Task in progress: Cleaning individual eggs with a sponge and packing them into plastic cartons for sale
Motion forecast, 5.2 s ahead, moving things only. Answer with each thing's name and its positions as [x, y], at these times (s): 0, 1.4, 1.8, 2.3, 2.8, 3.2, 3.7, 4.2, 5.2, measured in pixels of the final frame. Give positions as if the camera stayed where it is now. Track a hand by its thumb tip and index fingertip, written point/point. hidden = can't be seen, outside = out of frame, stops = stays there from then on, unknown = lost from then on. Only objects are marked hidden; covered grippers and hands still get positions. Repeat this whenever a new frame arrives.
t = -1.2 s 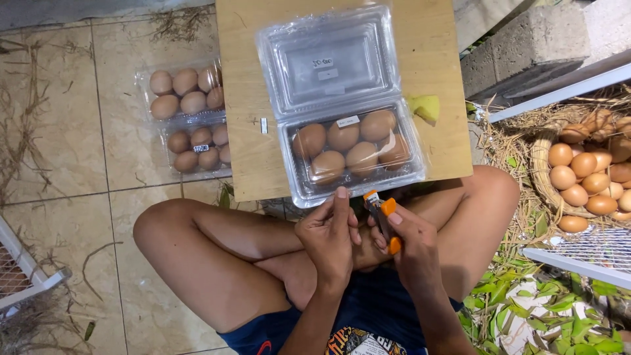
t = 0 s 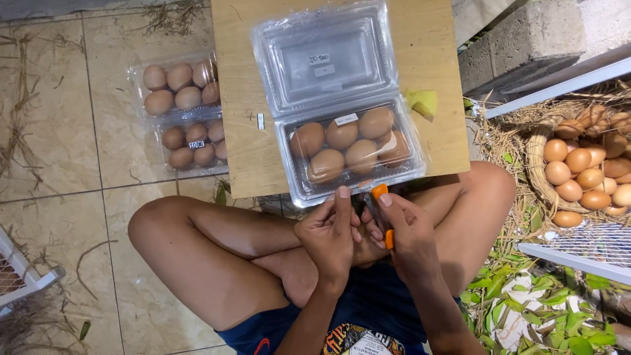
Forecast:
orange and silver stapler: [382, 216] [382, 212] [386, 215] [465, 160] [439, 147] stops
clear plastic carton of six eggs with a white label: [350, 148] [347, 151] [345, 152] [348, 147] [349, 142] [350, 142] [352, 165] [348, 200] [230, 249]
left hand: [343, 189]/[359, 214] [347, 196]/[362, 206] [347, 196]/[362, 206] [341, 188]/[352, 218] [337, 184]/[349, 186] [334, 179]/[348, 207] [341, 213]/[351, 214] [336, 254]/[337, 250] outside/[165, 233]
right hand: [386, 198]/[369, 211] [377, 184]/[361, 207] [383, 185]/[362, 206] [446, 159]/[475, 135] [363, 200]/[359, 201] [403, 196]/[377, 177] [426, 158]/[385, 156] [394, 195]/[382, 189] [279, 256]/[289, 189]

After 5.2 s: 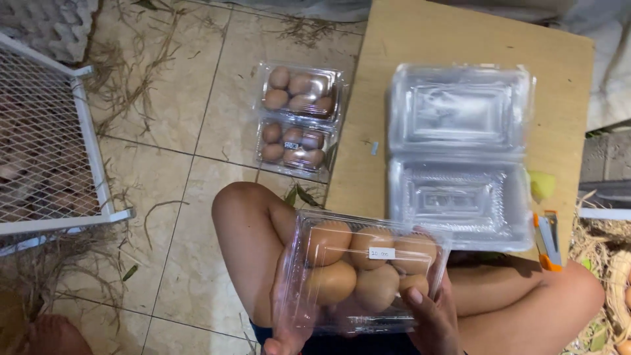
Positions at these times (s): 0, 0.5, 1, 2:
clear plastic carton of six eggs with a white label: [367, 271] [239, 200] [264, 133] [272, 128]
left hand: [284, 353]/[316, 234] [177, 220]/[190, 179] [231, 136]/[231, 120] [250, 133]/[235, 117]
right hand: [410, 297]/[416, 231] [265, 213]/[288, 176] [277, 141]/[308, 130] [266, 153]/[275, 132]

